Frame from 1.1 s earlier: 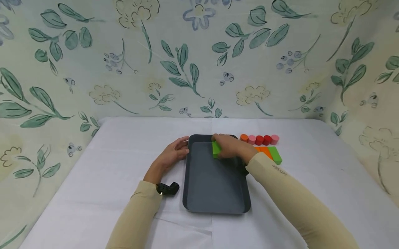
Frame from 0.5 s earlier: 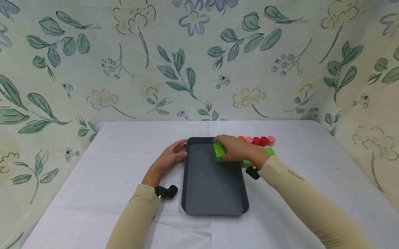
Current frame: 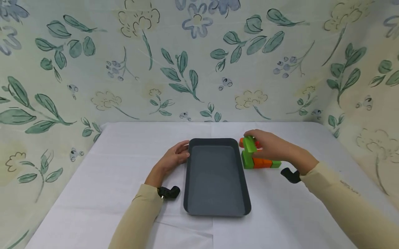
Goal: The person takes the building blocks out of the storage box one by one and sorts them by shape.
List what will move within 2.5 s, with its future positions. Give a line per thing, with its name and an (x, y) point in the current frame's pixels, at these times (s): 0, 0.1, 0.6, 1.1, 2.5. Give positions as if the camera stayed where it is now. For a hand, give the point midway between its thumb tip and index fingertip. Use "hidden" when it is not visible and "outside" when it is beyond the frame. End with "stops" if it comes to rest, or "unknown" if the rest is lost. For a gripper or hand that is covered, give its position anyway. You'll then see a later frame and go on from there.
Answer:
green rectangular block: (249, 145) (261, 145) (295, 156) (284, 156) (282, 157)
right hand: (251, 146) (262, 146) (296, 156) (287, 157) (293, 154)

